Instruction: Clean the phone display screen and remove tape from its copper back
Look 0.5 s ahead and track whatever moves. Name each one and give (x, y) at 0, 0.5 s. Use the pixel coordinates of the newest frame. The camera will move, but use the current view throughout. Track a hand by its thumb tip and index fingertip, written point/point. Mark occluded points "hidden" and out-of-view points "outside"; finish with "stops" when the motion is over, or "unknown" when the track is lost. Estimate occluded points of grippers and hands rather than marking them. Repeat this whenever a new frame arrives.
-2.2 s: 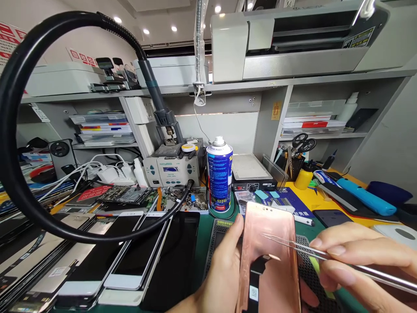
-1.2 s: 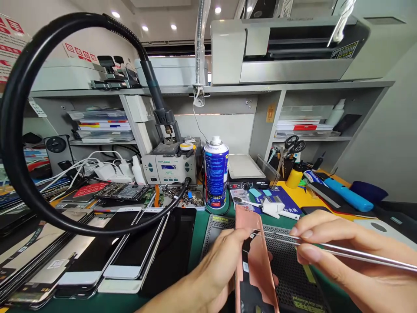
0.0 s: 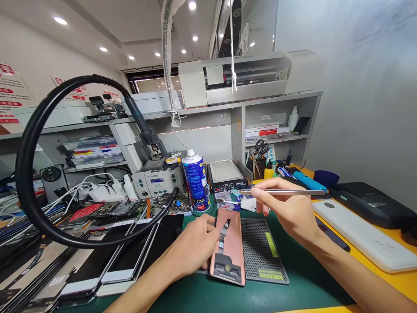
copper-backed phone display screen: (229, 245) (229, 255)
metal tweezers: (285, 192) (274, 197)
left hand: (221, 231)/(223, 229) (203, 278)/(214, 266)
right hand: (253, 190)/(254, 193) (246, 201)/(249, 202)

